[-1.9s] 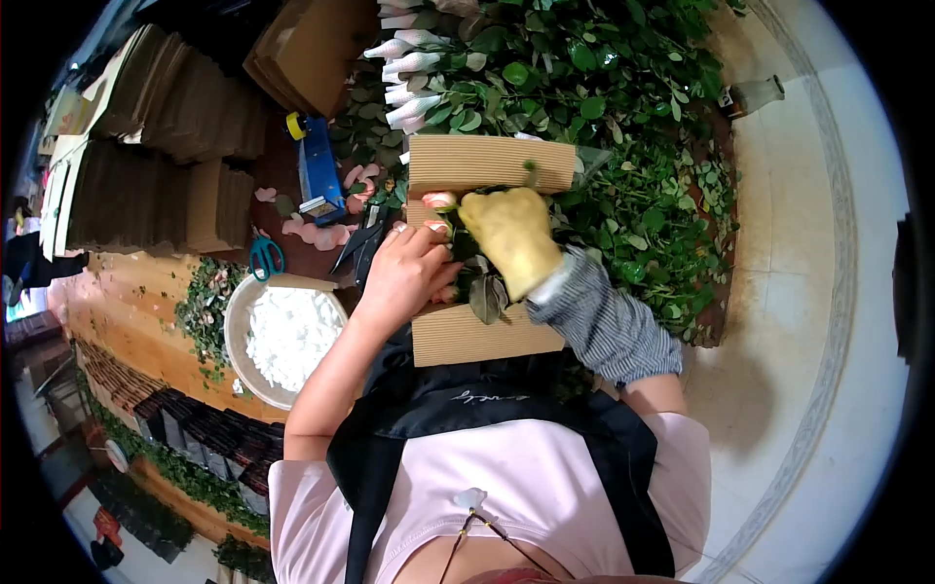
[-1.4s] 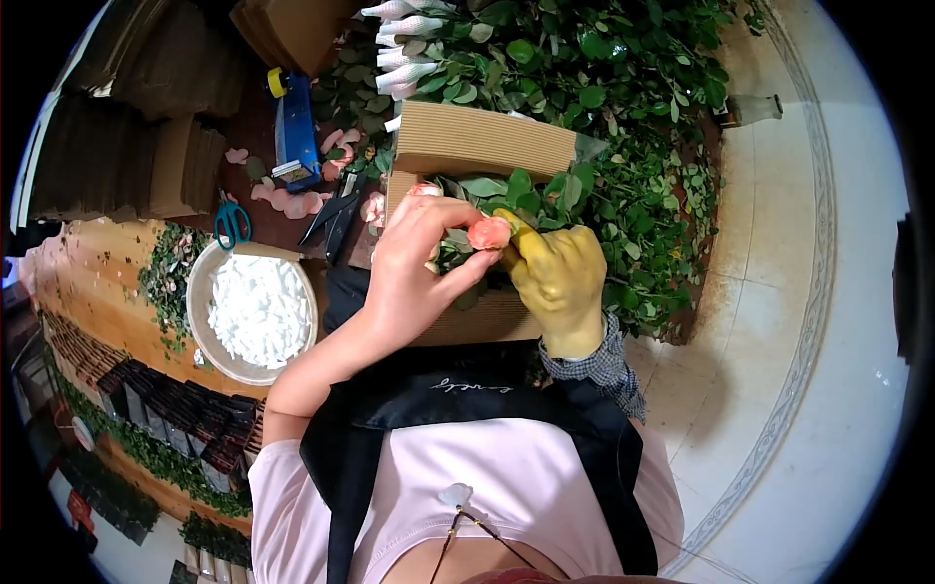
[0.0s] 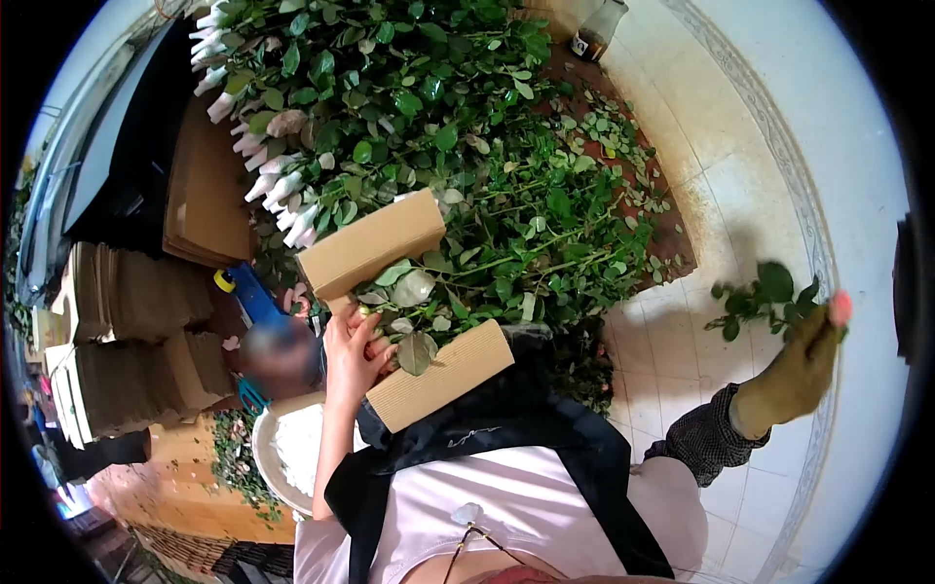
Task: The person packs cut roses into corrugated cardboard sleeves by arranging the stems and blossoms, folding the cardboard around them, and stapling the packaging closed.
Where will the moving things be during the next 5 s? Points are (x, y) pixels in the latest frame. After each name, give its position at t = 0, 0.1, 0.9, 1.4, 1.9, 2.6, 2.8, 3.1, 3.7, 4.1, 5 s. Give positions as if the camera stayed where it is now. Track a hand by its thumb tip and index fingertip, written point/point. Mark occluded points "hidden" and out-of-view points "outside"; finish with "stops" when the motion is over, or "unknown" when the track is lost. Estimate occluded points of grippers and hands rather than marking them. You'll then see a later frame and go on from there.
small pink rose: (839, 308) (800, 287) hidden hidden hidden hidden hidden hidden hidden hidden hidden
pair of roses in white nets: hidden hidden (309, 218) (275, 188) (392, 64) hidden hidden hidden hidden hidden hidden
rose in white net: hidden hidden hidden hidden (375, 174) (387, 168) (392, 203) hidden hidden hidden hidden
small bunch of roses in white nets: hidden hidden hidden hidden hidden hidden hidden (326, 211) (314, 222) (300, 165) (288, 175)
right hand: (822, 307)/(827, 301) (789, 291)/(794, 294) (408, 166)/(404, 167) (404, 115)/(393, 112) (540, 65)/(522, 57) (447, 166)/(444, 145) (466, 224)/(457, 217) (445, 155)/(435, 144) (445, 167)/(435, 164) (462, 107)/(451, 92) (433, 140)/(419, 120)

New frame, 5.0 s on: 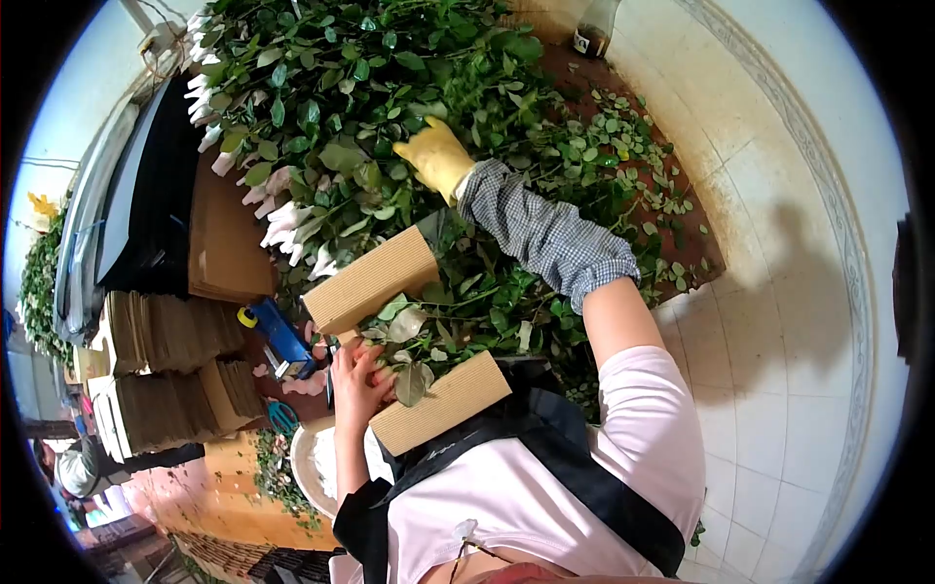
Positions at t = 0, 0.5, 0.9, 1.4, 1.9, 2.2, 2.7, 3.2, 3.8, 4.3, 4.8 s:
rose in white net: hidden hidden hidden (327, 256) (303, 137) (322, 169) hidden hidden hidden hidden hidden
large pink rose: hidden hidden hidden hidden hidden hidden hidden hidden (315, 262) (313, 240) (312, 58)
white foam net: hidden hidden hidden hidden hidden hidden hidden hidden hidden (315, 242) (327, 48)
right hand: (423, 171)/(407, 153) (469, 142)/(453, 132) (452, 182)/(429, 169) (481, 207)/(477, 212) (490, 137)/(479, 117) (507, 119)/(485, 115) (475, 197)/(458, 178) (474, 155)/(459, 135) (473, 183)/(470, 176) (465, 117)/(449, 112) (466, 37)/(461, 36)

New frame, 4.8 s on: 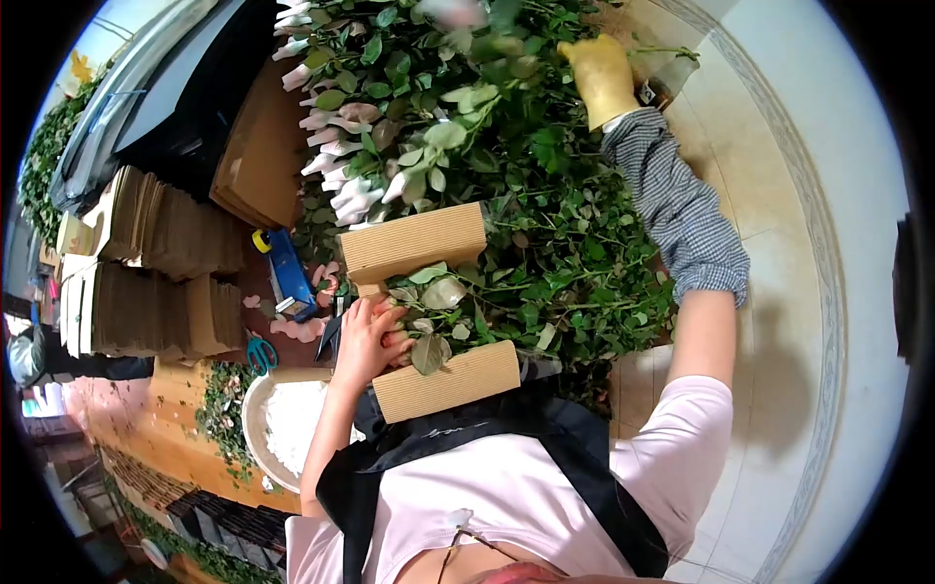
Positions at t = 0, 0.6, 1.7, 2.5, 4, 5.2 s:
large pink rose: (456, 12) (303, 238) (400, 287) (372, 298) (373, 287) (363, 299)
white foam net: (450, 10) (305, 232) hidden hidden hidden hidden
left hand: (408, 342)/(401, 310) (396, 336)/(369, 286) (280, 369)/(255, 363) (405, 311)/(385, 295) (384, 312)/(379, 297) (223, 323)/(186, 322)
right hand: (579, 56)/(574, 53) (627, 127)/(601, 104) (475, 281)/(443, 263) (427, 295)/(419, 280) (410, 304)/(393, 279) (436, 318)/(424, 286)

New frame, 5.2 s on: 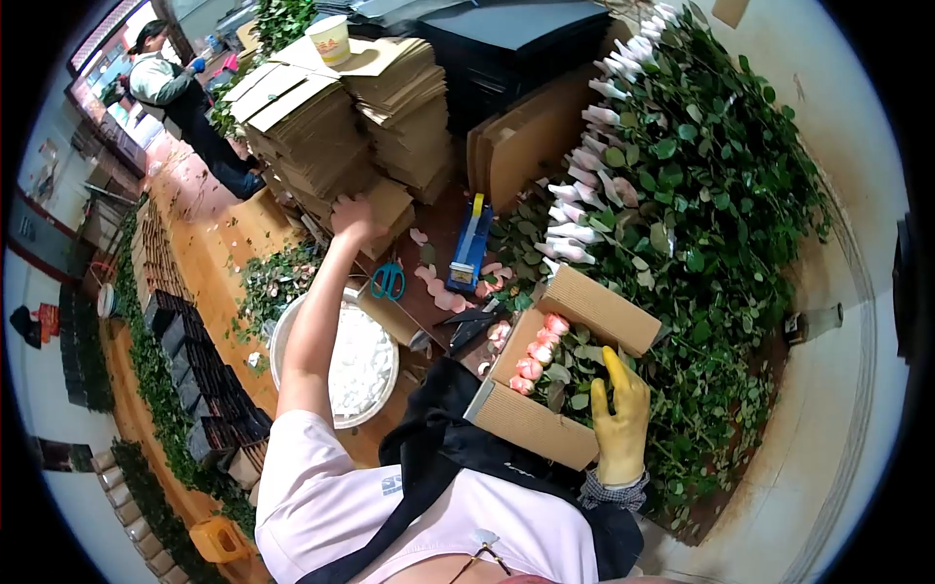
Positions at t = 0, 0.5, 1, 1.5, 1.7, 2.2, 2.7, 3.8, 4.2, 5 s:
corrugated cardboard sleeve with roses: (562, 365) (562, 365) (562, 365) (562, 365) (566, 372) (583, 359) (578, 361) (554, 350) (558, 348) (542, 356)
small cardboard divider: (377, 209) (555, 341) (556, 355) (558, 359) (558, 360) (580, 339) hidden hidden hidden hidden
black stapler: (473, 326) (473, 326) (473, 326) (473, 326) (473, 326) hidden hidden (473, 325) (488, 338) (459, 378)
left hand: (386, 229)/(353, 198) (520, 350)/(522, 334) (545, 392)/(571, 341) (540, 390)/(559, 340) (543, 381)/(563, 337) (547, 358)/(558, 344) (530, 384)/(561, 345) (464, 334)/(456, 306) (465, 366)/(473, 322) (424, 388)/(446, 361)
right hand: (597, 381)/(608, 353) (569, 369)/(568, 345) (553, 358)/(555, 368) (551, 456)/(553, 418) (554, 451)/(557, 430) (591, 373)/(601, 366) (609, 309)/(631, 269) (545, 372)/(541, 356) (548, 370)/(542, 353) (546, 366)/(537, 347)

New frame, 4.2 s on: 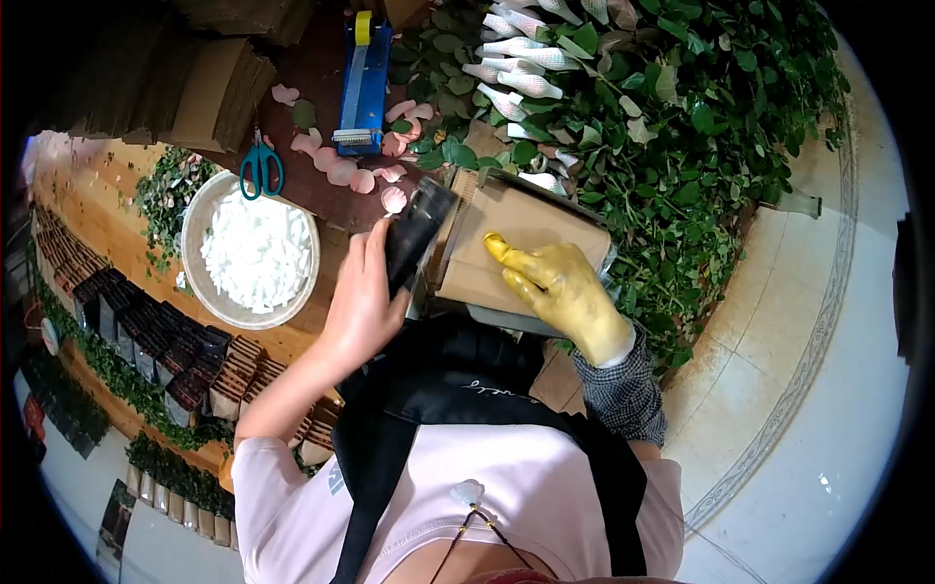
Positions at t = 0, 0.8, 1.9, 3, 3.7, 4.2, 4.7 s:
corrugated cardboard sleeve with roses: (523, 248) (506, 249) (517, 245) (549, 267) (522, 246) stops
black stapler: (415, 234) (381, 299) (421, 183) (604, 344) (581, 313) (634, 359) (410, 263)
left hand: (391, 284)/(387, 219) (348, 316)/(365, 278) (416, 185)/(423, 200) (539, 328)/(607, 291) (527, 293)/(545, 280) (605, 332)/(617, 303) (427, 303)/(405, 246)
right hand: (510, 275)/(498, 253) (506, 273)/(490, 247) (514, 264)/(496, 236) (576, 369)/(583, 342) (561, 345)/(557, 336) (611, 380)/(617, 355) (441, 396)/(439, 347)

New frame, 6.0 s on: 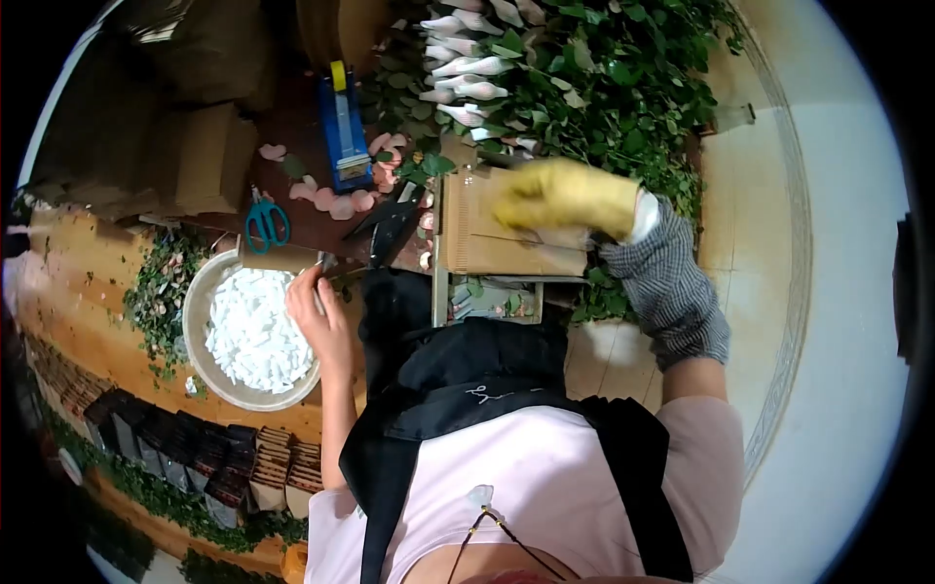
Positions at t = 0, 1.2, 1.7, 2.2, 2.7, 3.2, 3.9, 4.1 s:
corrugated cardboard sleeve with roses: (514, 226) (514, 226) (513, 223) (486, 215) (487, 221) (709, 244) (731, 368) (676, 365)
strip of clear tape: hidden (631, 234) (598, 268) hidden hidden hidden hidden hidden
left hand: (323, 281)/(317, 268) (626, 185)/(624, 176) (587, 262)/(596, 231) (568, 251)/(578, 215) (446, 259)/(436, 250) (682, 278)/(697, 221) (652, 317)/(662, 267) (614, 424)/(630, 293)
right hand: (499, 214)/(497, 214) (640, 263)/(619, 285) (600, 300)/(585, 304) (561, 275)/(551, 259) (583, 258)/(566, 239) (709, 334)/(700, 300) (764, 271)/(750, 222) (743, 183)/(700, 114)

